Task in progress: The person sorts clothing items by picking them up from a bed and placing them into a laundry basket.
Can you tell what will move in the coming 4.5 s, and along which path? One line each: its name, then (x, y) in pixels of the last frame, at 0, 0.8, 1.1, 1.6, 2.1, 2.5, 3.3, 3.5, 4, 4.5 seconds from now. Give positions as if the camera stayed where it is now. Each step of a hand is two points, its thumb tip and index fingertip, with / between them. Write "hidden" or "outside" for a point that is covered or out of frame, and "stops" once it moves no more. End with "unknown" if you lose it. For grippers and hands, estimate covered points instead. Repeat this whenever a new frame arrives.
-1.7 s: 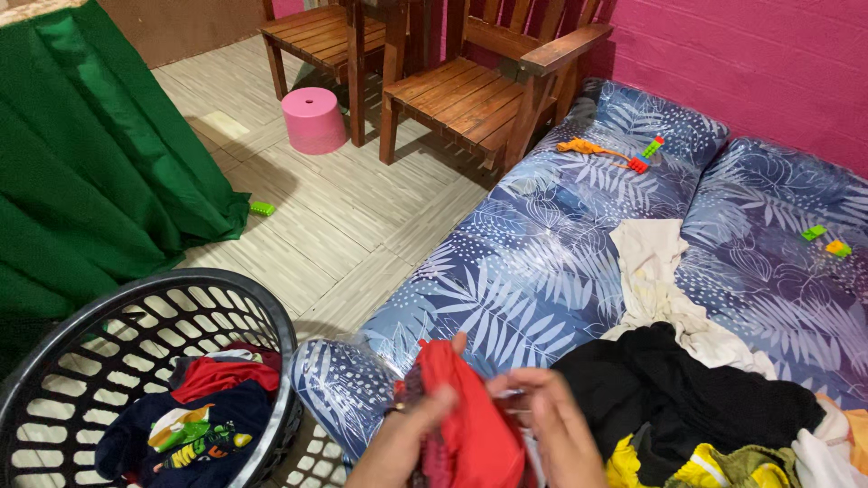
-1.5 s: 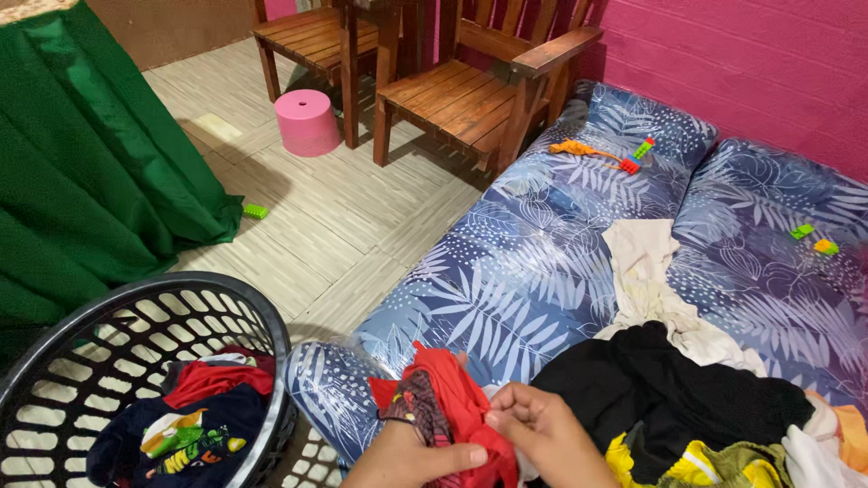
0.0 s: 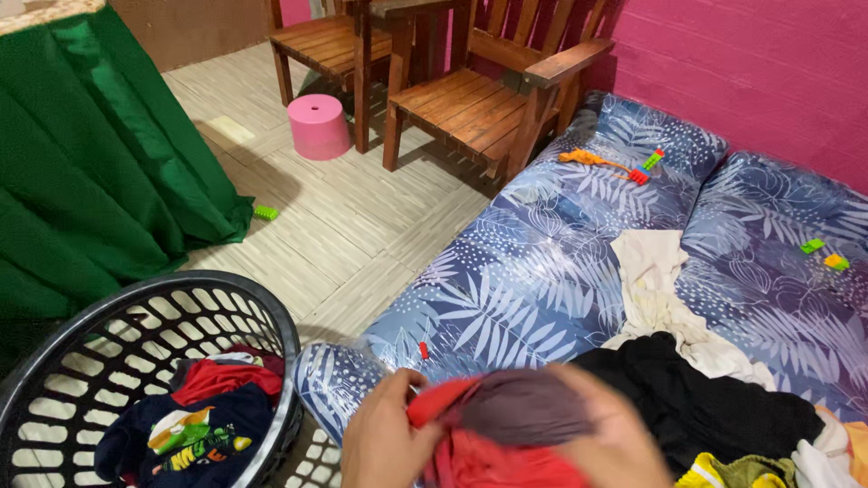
red and maroon patterned garment: (499, 431) (474, 434) (477, 417) (492, 412) (481, 429) (497, 418) (442, 400) (430, 384) (339, 387) (449, 400)
left hand: (430, 428)/(417, 381) (482, 454)/(506, 426) (456, 466)/(468, 392) (444, 407)/(445, 370) (429, 416)/(444, 375) (421, 407)/(439, 370) (345, 403)/(371, 376) (414, 409)/(428, 377) (376, 408)/(387, 385) (266, 387)/(288, 364)
right hand: (552, 435)/(538, 381) (501, 442)/(482, 419) (581, 425)/(557, 389) (659, 376)/(654, 344) (549, 397)/(525, 376) (599, 364)/(582, 347) (735, 348)/(738, 338) (708, 351)/(715, 352) (522, 395)/(518, 393) (594, 372)/(598, 367)

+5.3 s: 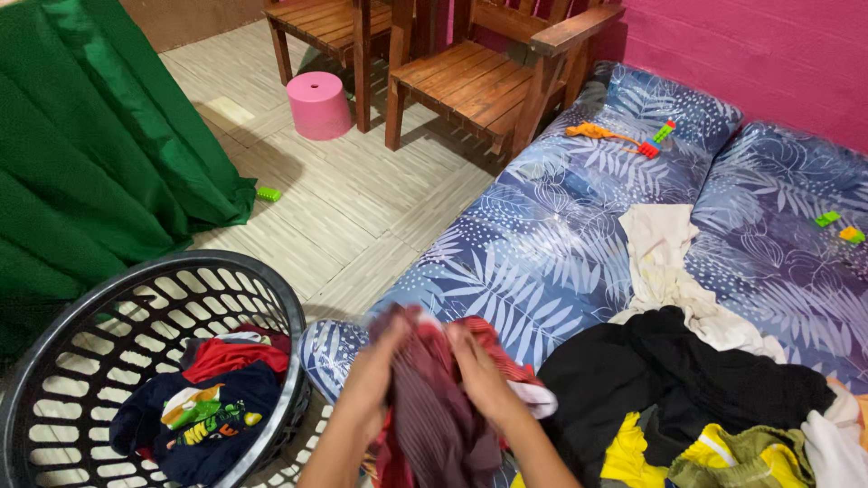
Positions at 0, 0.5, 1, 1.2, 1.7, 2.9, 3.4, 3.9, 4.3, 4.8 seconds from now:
red and maroon patterned garment: (441, 400) (431, 373) (403, 362) (408, 361) (303, 351) (360, 363) (373, 335) (356, 335) (402, 342) (19, 336)
left hand: (410, 337)/(419, 344) (343, 327)/(353, 324) (404, 341)/(427, 342) (434, 369)/(436, 351) (249, 285)/(274, 284) (426, 389)/(389, 345) (150, 329)/(160, 300) (321, 306)/(353, 281) (303, 345)/(347, 341) (39, 314)/(20, 308)
right hand: (453, 337)/(444, 326) (562, 269)/(551, 261) (490, 332)/(469, 313) (506, 344)/(491, 325) (629, 315)/(630, 298) (498, 343)/(480, 311) (658, 307)/(658, 285) (412, 383)/(427, 311) (430, 304)/(404, 301) (523, 376)/(512, 367)

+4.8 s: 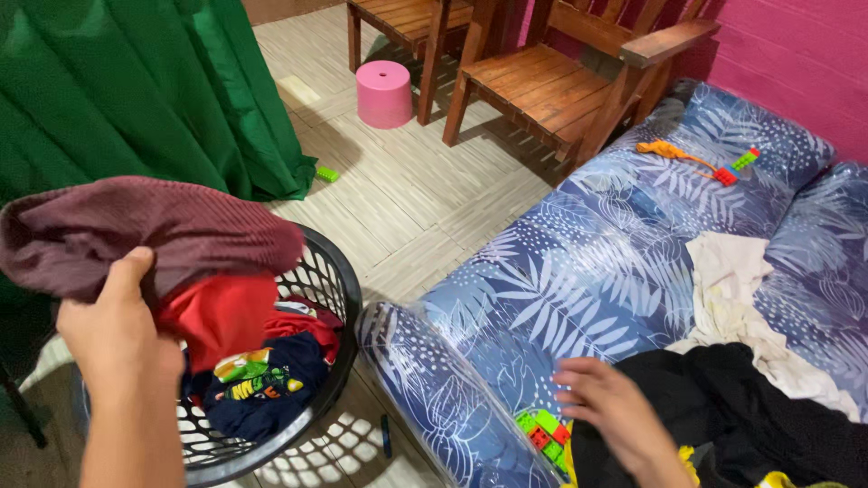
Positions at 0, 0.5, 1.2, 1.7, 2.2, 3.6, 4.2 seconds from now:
red and maroon patterned garment: (176, 258) (308, 336) stops
black garment: (726, 413) (702, 403) (591, 314) (453, 349) (529, 346) (519, 384) (580, 396)
left hand: (150, 247)/(130, 239) (388, 330)/(385, 319) (418, 285)/(446, 291) (355, 303)/(374, 279) (432, 294)/(439, 283) (437, 337)/(448, 343) (434, 352)/(431, 328)
right hand: (571, 379)/(558, 369) (629, 429)/(683, 440) (472, 348)/(464, 332) (599, 410)/(598, 368) (541, 281)/(543, 257) (523, 342)/(530, 301) (615, 306)/(593, 299)

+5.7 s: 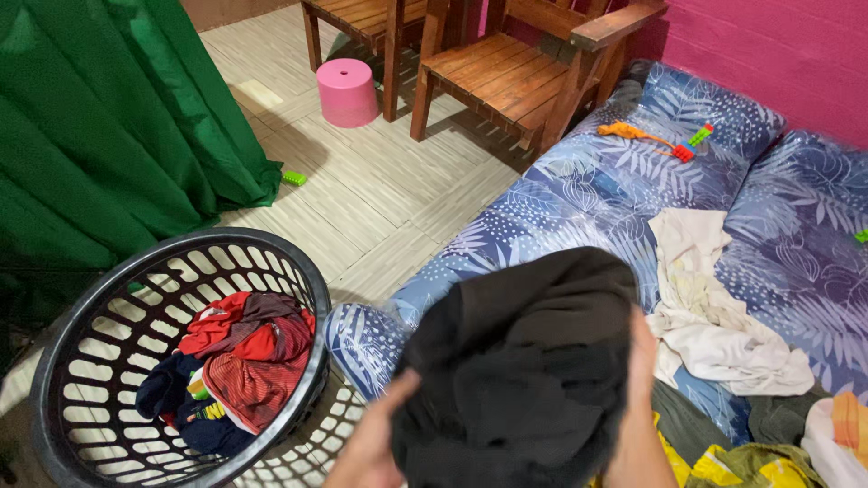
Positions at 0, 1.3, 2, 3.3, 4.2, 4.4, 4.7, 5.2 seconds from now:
black garment: (518, 373) (516, 328) (485, 349) (497, 331) (487, 385) (483, 363) (459, 368) (463, 386)
left hand: (417, 372)/(441, 376) (433, 372)/(428, 366) (407, 302)/(405, 300) (388, 339)/(411, 336) (442, 318)/(432, 331) (437, 338)/(438, 349) (400, 307)/(426, 310) (500, 332)/(505, 340)
right hand: (622, 303)/(584, 295) (632, 245)/(594, 241) (589, 297)/(597, 294) (604, 266)/(589, 269) (527, 296)/(491, 308) (551, 307)/(515, 301) (532, 333)/(543, 300) (497, 360)/(492, 343)

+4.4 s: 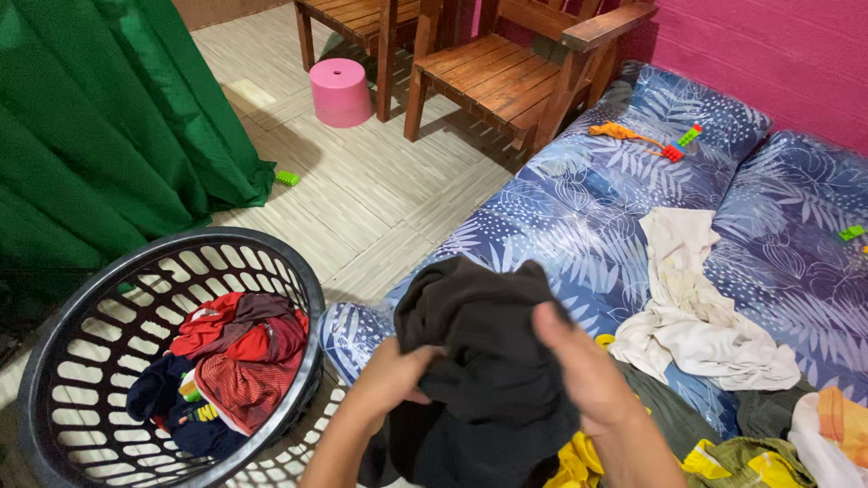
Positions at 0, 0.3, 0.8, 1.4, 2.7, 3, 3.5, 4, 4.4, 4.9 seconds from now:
black garment: (481, 363) (458, 368) (462, 387) (517, 379) (452, 371) (459, 373) (441, 321) (500, 351) (500, 358) (493, 366)
left hand: (436, 338)/(436, 350) (399, 307)/(425, 310) (498, 331)/(503, 340) (497, 350)/(471, 291) (441, 407)/(440, 408) (425, 393)/(424, 395) (300, 251)/(307, 254) (459, 322)/(461, 328) (453, 336)/(438, 358) (431, 407)/(431, 405)
right hand: (548, 307)/(513, 301) (530, 334)/(541, 300) (495, 361)/(490, 344) (585, 284)/(557, 294) (496, 296)/(489, 296) (494, 304)/(492, 291) (557, 355)/(552, 327) (461, 352)/(459, 326) (492, 347)/(479, 318) (475, 357)/(468, 335)

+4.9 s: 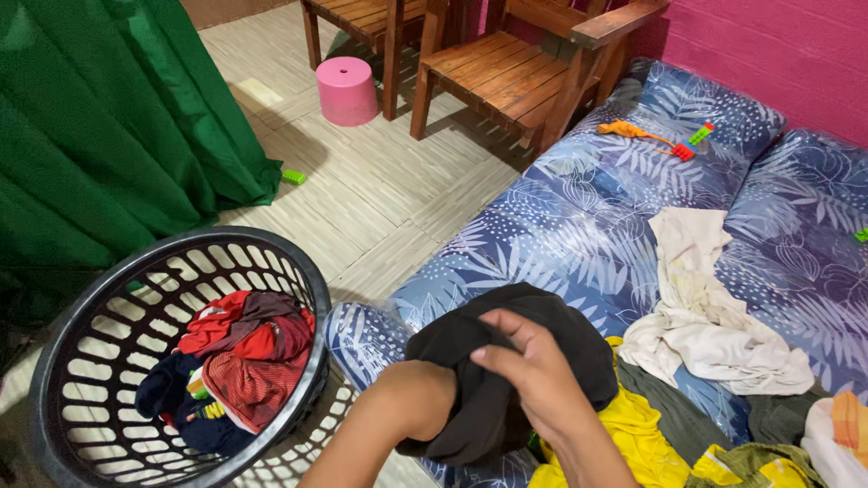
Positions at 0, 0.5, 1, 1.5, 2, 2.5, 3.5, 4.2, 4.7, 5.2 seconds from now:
black garment: (495, 366) (442, 325) (512, 368) (520, 362) (482, 355) (449, 332) (499, 360) (487, 374) (497, 355) (426, 346)
left hand: (433, 406)/(432, 405) (305, 265)/(313, 261) (427, 322)/(432, 317) (427, 384)/(428, 382) (398, 312)/(396, 318) (267, 282)/(281, 286) (462, 371)/(448, 345) (413, 321)/(437, 328) (448, 347)/(423, 321) (278, 330)/(241, 292)
right hand: (477, 357)/(470, 335) (525, 360)/(524, 327) (440, 321)/(450, 310) (441, 343)/(437, 339) (482, 392)/(470, 356) (528, 339)/(525, 331) (522, 327)/(507, 322) (505, 342)/(494, 351) (488, 326)/(483, 333) (519, 360)/(529, 344)

